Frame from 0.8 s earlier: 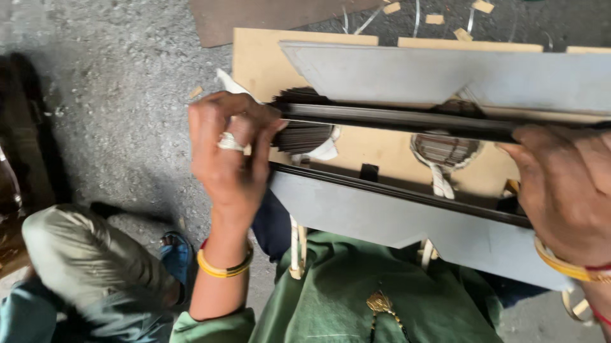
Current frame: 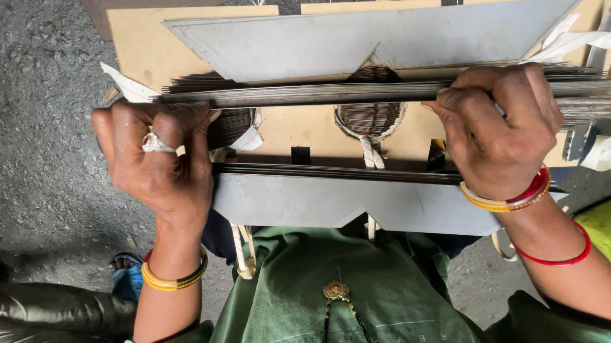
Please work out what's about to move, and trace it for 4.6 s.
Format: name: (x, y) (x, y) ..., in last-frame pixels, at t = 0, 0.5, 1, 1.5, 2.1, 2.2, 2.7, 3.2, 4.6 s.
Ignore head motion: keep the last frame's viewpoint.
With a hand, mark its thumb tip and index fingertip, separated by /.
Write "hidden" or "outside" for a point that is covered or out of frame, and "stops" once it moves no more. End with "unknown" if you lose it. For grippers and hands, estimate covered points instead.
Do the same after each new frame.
long bundle of thin dark steel laminations: (368, 92) (373, 88) (375, 89) (377, 87) (376, 82) stops
left hand: (204, 121)/(199, 116) (212, 112)/(217, 114) (219, 122)/(226, 109) (239, 128)/(248, 110) (351, 225)/(346, 174) (351, 224)/(346, 174) (357, 223)/(345, 172) (356, 224)/(347, 174) (359, 232)/(361, 177)
right hand: (444, 104)/(453, 104) (484, 112)/(459, 101) (459, 103)/(459, 108) (465, 125)/(459, 112) (382, 226)/(399, 180) (381, 226)/(398, 180) (376, 223)/(399, 180) (386, 226)/(400, 182) (388, 225)/(411, 180)

